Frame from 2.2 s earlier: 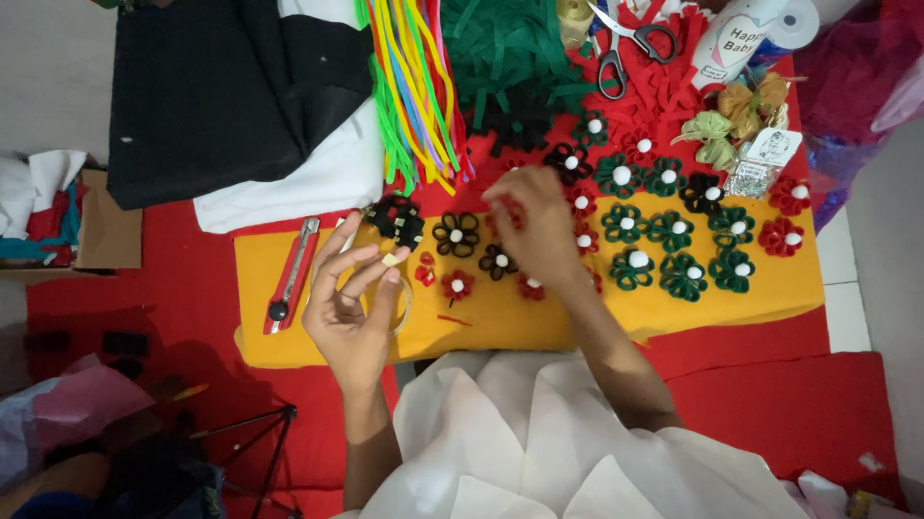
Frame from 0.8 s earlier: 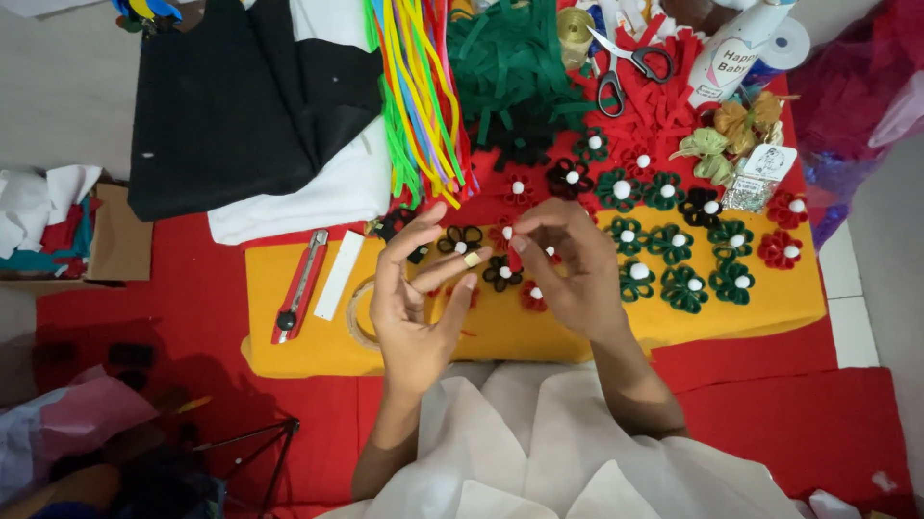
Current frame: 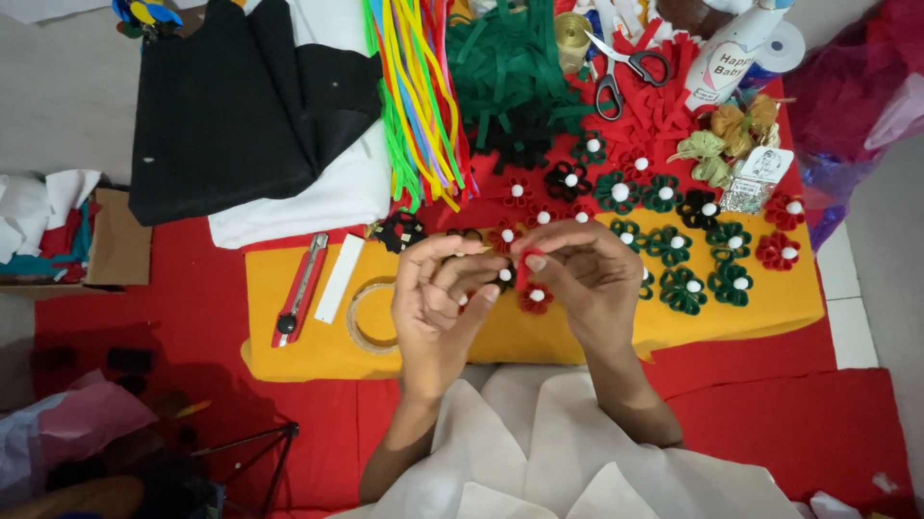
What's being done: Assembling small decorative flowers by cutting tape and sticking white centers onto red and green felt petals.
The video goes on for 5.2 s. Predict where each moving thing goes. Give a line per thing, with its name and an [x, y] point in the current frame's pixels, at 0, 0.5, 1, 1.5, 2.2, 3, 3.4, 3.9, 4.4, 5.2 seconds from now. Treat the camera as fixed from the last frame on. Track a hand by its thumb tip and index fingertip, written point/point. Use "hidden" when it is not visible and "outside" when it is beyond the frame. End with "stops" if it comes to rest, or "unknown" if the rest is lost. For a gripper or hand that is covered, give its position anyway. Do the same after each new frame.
red felt strip: [527, 265] [513, 270] [508, 260] [511, 268] [515, 273] [521, 273] [521, 284] [507, 268] [516, 283] [511, 278]
small square of yellow tape: [477, 249] [477, 236] [479, 233] [482, 239] [508, 240] [537, 240] [518, 245] [532, 276] [530, 280] [527, 288]
left hand: [497, 285]/[460, 240] [498, 277]/[445, 243] [510, 279]/[450, 244] [495, 272]/[445, 247] [516, 282]/[469, 250] [516, 286]/[486, 236] [522, 294]/[521, 284] [518, 273]/[511, 276] [535, 301]/[504, 260] [516, 283]/[512, 273]
right hand: [522, 257]/[535, 246] [520, 275]/[522, 274] [523, 263]/[513, 269] [524, 271]/[521, 253] [508, 251]/[509, 245] [520, 278]/[539, 240] [526, 286]/[523, 242] [527, 280]/[533, 275] [529, 280]/[541, 271] [528, 286]/[535, 280]

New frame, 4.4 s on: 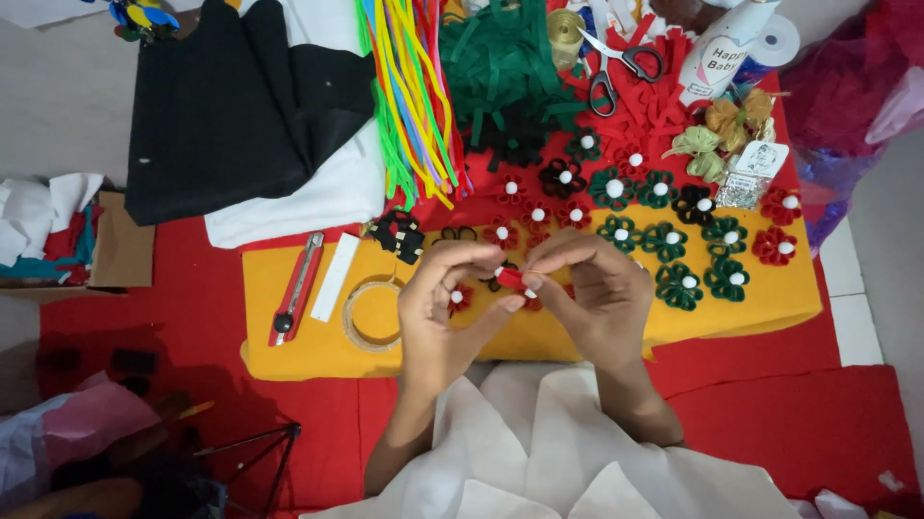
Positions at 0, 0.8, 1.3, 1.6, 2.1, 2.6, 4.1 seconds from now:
red felt strip: [510, 278] [505, 273] [510, 276] [512, 275] [515, 279] [512, 277] [534, 289]
left hand: [528, 296]/[497, 255] [510, 279]/[505, 268] [509, 284]/[503, 273] [506, 278]/[505, 268] [512, 282]/[516, 270] [509, 280]/[511, 271] [531, 326]/[528, 261]
right hand: [523, 275]/[535, 267] [522, 281]/[528, 275] [527, 270]/[528, 278] [535, 267]/[533, 276] [527, 268]/[530, 277] [520, 270]/[524, 265] [544, 285]/[545, 282]

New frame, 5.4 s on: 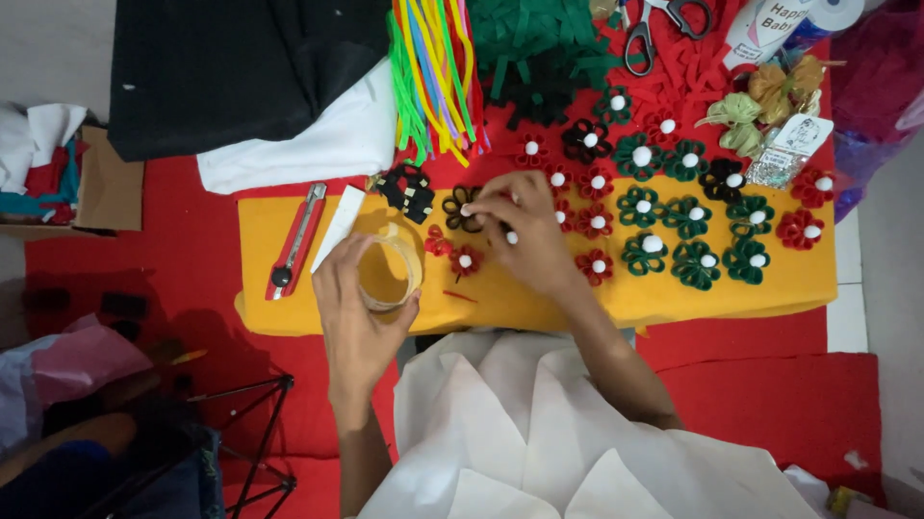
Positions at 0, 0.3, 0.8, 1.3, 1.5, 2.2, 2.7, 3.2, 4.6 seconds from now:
roll of yellow double-sided tape: [387, 268] [389, 271] [469, 297] [494, 290] [503, 291] [515, 306] [500, 303] [357, 266] [356, 266]
black-handled scissors: [655, 13] [655, 13] [662, 13] [716, 46] [654, 158] [591, 278] [593, 267] [581, 253] [554, 270]
small strip of yellow tape: hidden hidden hidden hidden hidden [545, 266] [538, 250] [528, 230] [537, 235]
left hand: [419, 297]/[371, 234] [422, 301]/[353, 241] [490, 348]/[430, 251] [496, 339]/[485, 252] [502, 343]/[493, 252] [514, 355]/[518, 266] [505, 347]/[506, 261] [410, 280]/[374, 234] [528, 239]/[525, 253]
right hand: [481, 215]/[467, 210] [582, 150]/[580, 138] [645, 56]/[690, 16] [686, 99]/[776, 43] [627, 211]/[682, 155] [596, 349]/[619, 271] [582, 311]/[625, 263] [576, 284]/[598, 261] [523, 291]/[555, 280]

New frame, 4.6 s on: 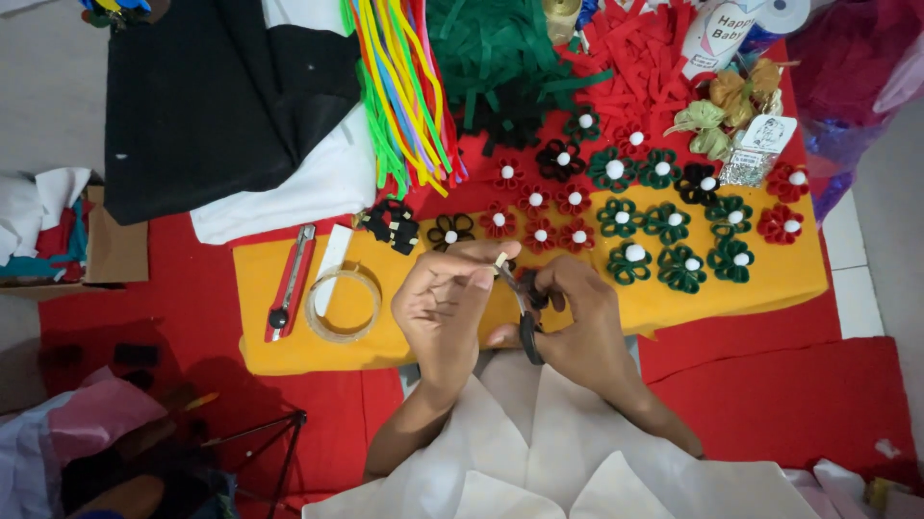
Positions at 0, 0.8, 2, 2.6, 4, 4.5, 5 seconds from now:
black-handled scissors: [520, 293] [519, 302] [512, 293] [561, 84] [555, 61] stops
small strip of yellow tape: [501, 261] [502, 268] [480, 241] [417, 230] [411, 226] [412, 223] [397, 229]
left hand: [493, 265]/[491, 279] [490, 270]/[488, 284] [465, 262]/[465, 277] [417, 266]/[423, 264] [413, 255]/[420, 252] [414, 252]/[420, 249] [399, 253]/[406, 250]
right hand: [503, 312]/[531, 299] [489, 326]/[527, 310] [484, 335]/[501, 316] [572, 129]/[589, 74] [613, 21]/outside [635, 30]/[640, 19] [596, 35]/[597, 11]

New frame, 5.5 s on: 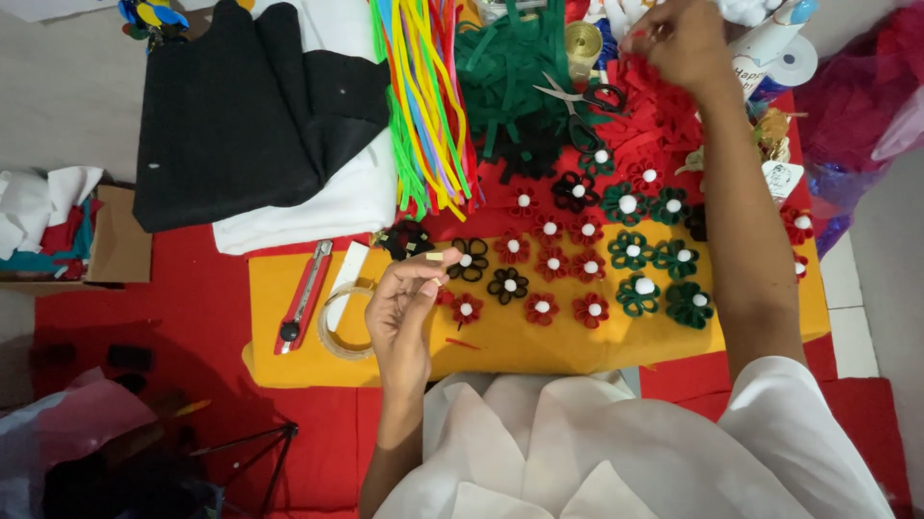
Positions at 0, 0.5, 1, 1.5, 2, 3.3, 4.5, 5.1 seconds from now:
red felt strip: hidden hidden hidden hidden [648, 132] [524, 296] stops
long red felt strip: [632, 52] [665, 44] hidden hidden hidden hidden hidden hidden
small strip of yellow tape: [433, 257] [445, 261] [435, 266] [435, 270] [422, 269] [487, 253] stops
left hand: [433, 280]/[440, 277] [444, 285]/[451, 282] [433, 289]/[440, 286] [434, 291]/[440, 288] [423, 289]/[430, 285] [518, 283]/[519, 280] [531, 296]/[522, 281] [530, 296]/[521, 289]
right hand: [623, 41]/[629, 38] [708, 30]/[710, 16] [653, 145]/[643, 147] [619, 156]/[646, 164] [656, 121]/[655, 127] [536, 290]/[535, 284] [533, 288]/[534, 285] [553, 281]/[554, 284]

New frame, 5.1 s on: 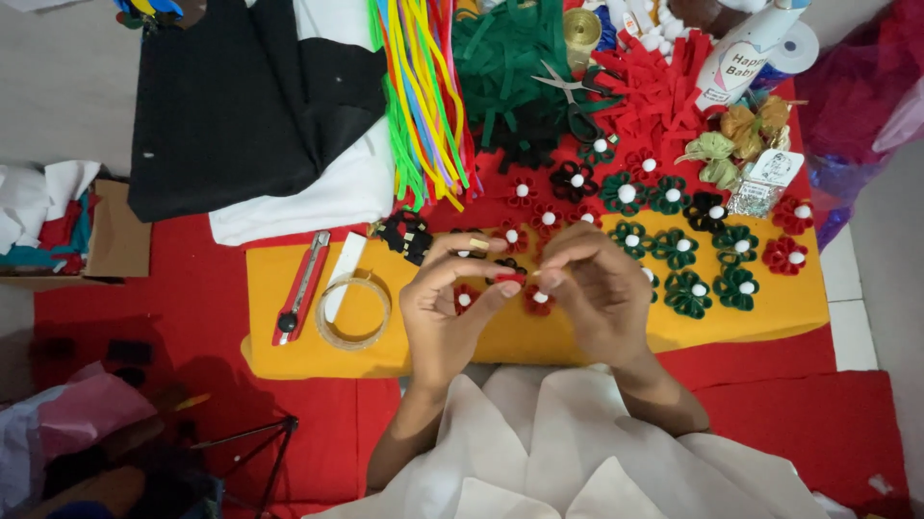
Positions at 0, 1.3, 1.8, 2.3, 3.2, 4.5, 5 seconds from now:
red felt strip: [510, 280] [509, 284] [517, 289] [521, 293] [546, 286] [441, 287] [441, 287]
small strip of yellow tape: [478, 242] [485, 253] [493, 255] [493, 258] [465, 261] [434, 271] hidden
left hand: [520, 280]/[511, 272] [520, 280]/[512, 278] [528, 290]/[522, 282] [527, 290]/[527, 287] [492, 314]/[502, 269] [440, 279]/[433, 256] [409, 259]/[409, 255]
right hand: [544, 265]/[544, 267] [527, 285]/[532, 279] [532, 279]/[539, 274] [534, 288]/[538, 281] [559, 276]/[554, 275] [508, 227]/[500, 213] [646, 140]/[651, 125]

